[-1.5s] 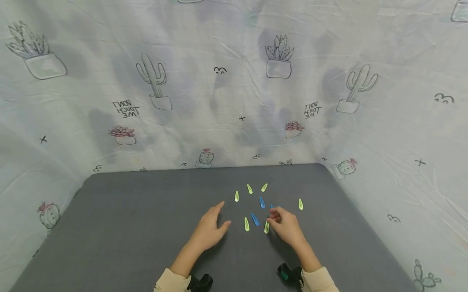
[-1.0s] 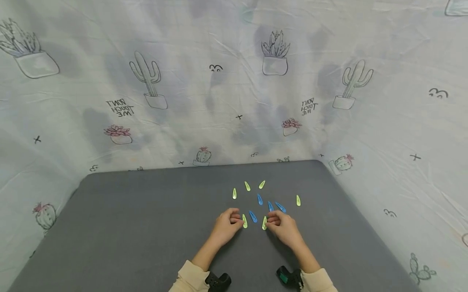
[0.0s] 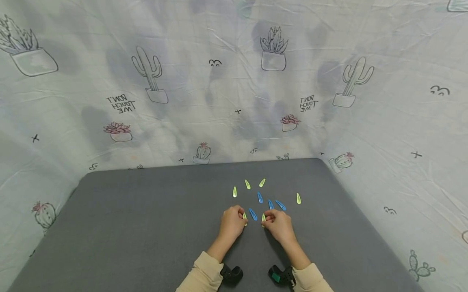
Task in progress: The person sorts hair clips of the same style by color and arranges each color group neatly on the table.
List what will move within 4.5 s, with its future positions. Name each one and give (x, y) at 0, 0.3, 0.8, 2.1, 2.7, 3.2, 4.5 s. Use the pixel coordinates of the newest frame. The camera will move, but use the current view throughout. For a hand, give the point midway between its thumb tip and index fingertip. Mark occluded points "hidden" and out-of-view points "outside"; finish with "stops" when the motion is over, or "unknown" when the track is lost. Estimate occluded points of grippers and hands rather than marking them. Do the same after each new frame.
light green snap hair clip: (245, 218) (245, 218) (243, 219) (199, 203) stops
light green snap hair clip: (263, 220) (263, 220) (264, 220) (263, 220) (263, 220) (264, 221) (224, 209)
left hand: (243, 220) (243, 219) (241, 219) (195, 203) (195, 202) (196, 204) (197, 206)
right hand: (261, 221) (261, 221) (262, 221) (262, 221) (262, 222) (262, 221) (223, 208)

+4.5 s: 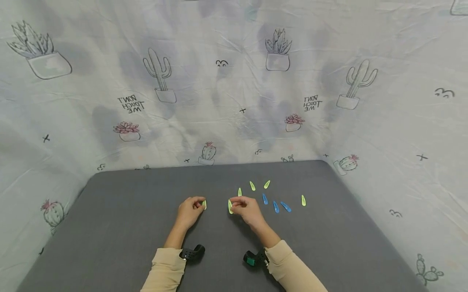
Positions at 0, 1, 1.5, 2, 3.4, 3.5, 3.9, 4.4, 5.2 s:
light green snap hair clip: (230, 207) (209, 203) stops
right hand: (229, 206) (206, 201) (206, 201) (208, 201) (258, 189) (262, 189) (281, 192) (300, 194) (304, 198)

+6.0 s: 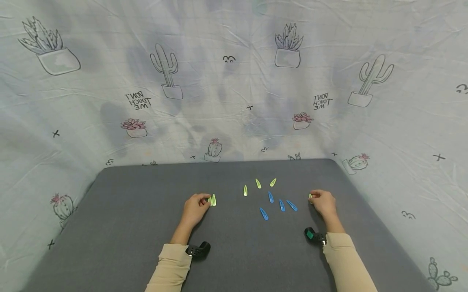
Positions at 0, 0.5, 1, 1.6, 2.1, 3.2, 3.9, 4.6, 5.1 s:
light green snap hair clip: (310, 198) (310, 198) (304, 196) (282, 194) (257, 195) (222, 200) (218, 200) stops
right hand: (310, 197) (311, 198) (305, 194) (282, 192) (255, 192) (219, 198) (215, 198) (215, 197) (222, 195)

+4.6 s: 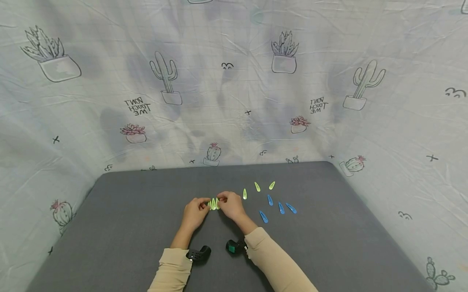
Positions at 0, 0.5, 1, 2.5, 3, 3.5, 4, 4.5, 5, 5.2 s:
light green snap hair clip: (244, 194) (244, 194) hidden (244, 193) (243, 196) (234, 198) (224, 202) stops
right hand: (215, 201) (222, 199) (238, 195) (241, 193) (240, 195) (232, 198) (222, 201) stops

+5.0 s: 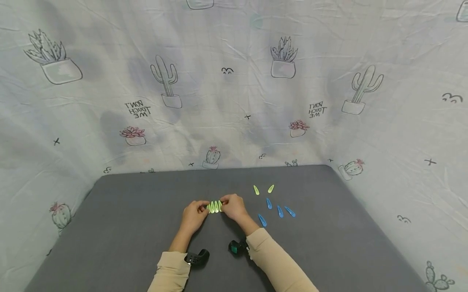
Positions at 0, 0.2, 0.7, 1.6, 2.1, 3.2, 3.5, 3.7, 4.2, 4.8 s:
right hand: (218, 205) (219, 204) (225, 198) (245, 192) (260, 189) (272, 189) stops

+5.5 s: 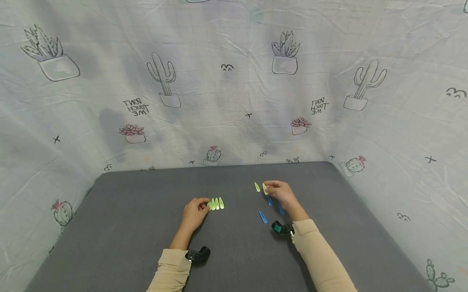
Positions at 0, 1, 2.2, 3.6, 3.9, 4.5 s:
light green snap hair clip: (265, 189) (236, 194) (226, 199) stops
right hand: (264, 187) (234, 194) (224, 198) (244, 185) (253, 184) (256, 185)

